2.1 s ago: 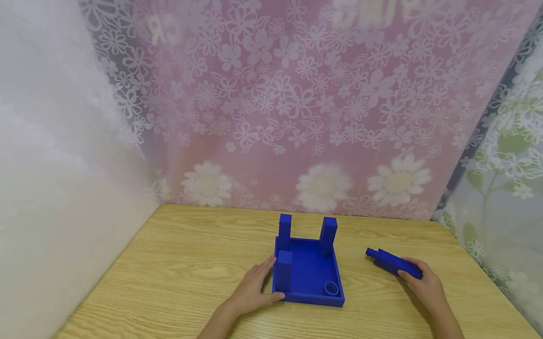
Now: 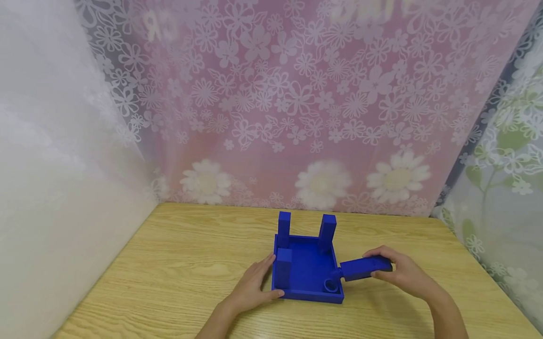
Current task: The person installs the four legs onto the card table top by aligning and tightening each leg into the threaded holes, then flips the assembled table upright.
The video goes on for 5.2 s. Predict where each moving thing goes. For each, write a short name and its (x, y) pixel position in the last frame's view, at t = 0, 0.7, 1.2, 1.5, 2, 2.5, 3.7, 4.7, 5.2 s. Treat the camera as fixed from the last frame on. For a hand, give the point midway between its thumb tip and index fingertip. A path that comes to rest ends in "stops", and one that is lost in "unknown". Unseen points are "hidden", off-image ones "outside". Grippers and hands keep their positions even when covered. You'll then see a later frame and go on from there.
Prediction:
blue table leg with threaded end: (362, 268) (357, 275) (353, 275) (348, 272) (339, 272) (336, 273) stops
right hand: (371, 264) (365, 270) (361, 267) (354, 261) (339, 261) (335, 259) (337, 254) stops

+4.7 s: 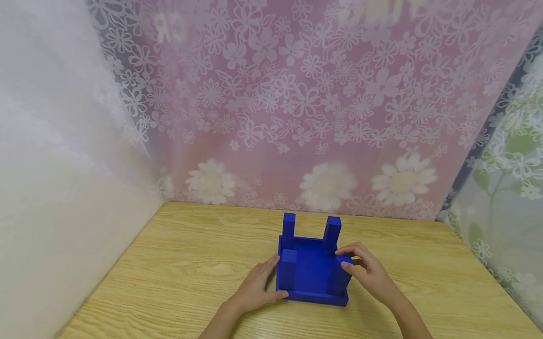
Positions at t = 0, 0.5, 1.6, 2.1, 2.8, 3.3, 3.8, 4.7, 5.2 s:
right hand: (344, 256) (345, 257) (341, 257) (346, 260) (343, 258) (343, 259) (344, 265) (338, 283) (339, 285)

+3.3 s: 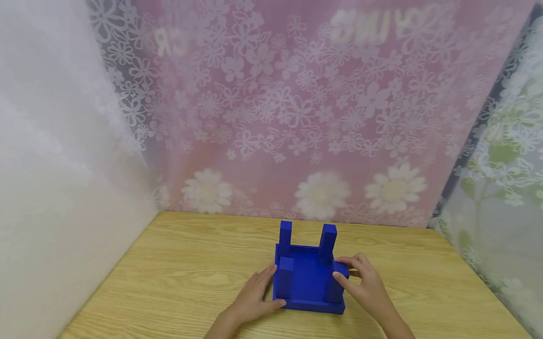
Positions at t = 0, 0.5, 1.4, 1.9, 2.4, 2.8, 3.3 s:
blue table leg with threaded end: (337, 282) (337, 282) (336, 283) (336, 282) (336, 275) (337, 268) (340, 265)
left hand: (286, 281) (286, 281) (288, 286) (291, 292) (291, 293) (291, 289) (293, 286)
right hand: (338, 265) (340, 270) (334, 290) (335, 291) (337, 287) (340, 291) (337, 280)

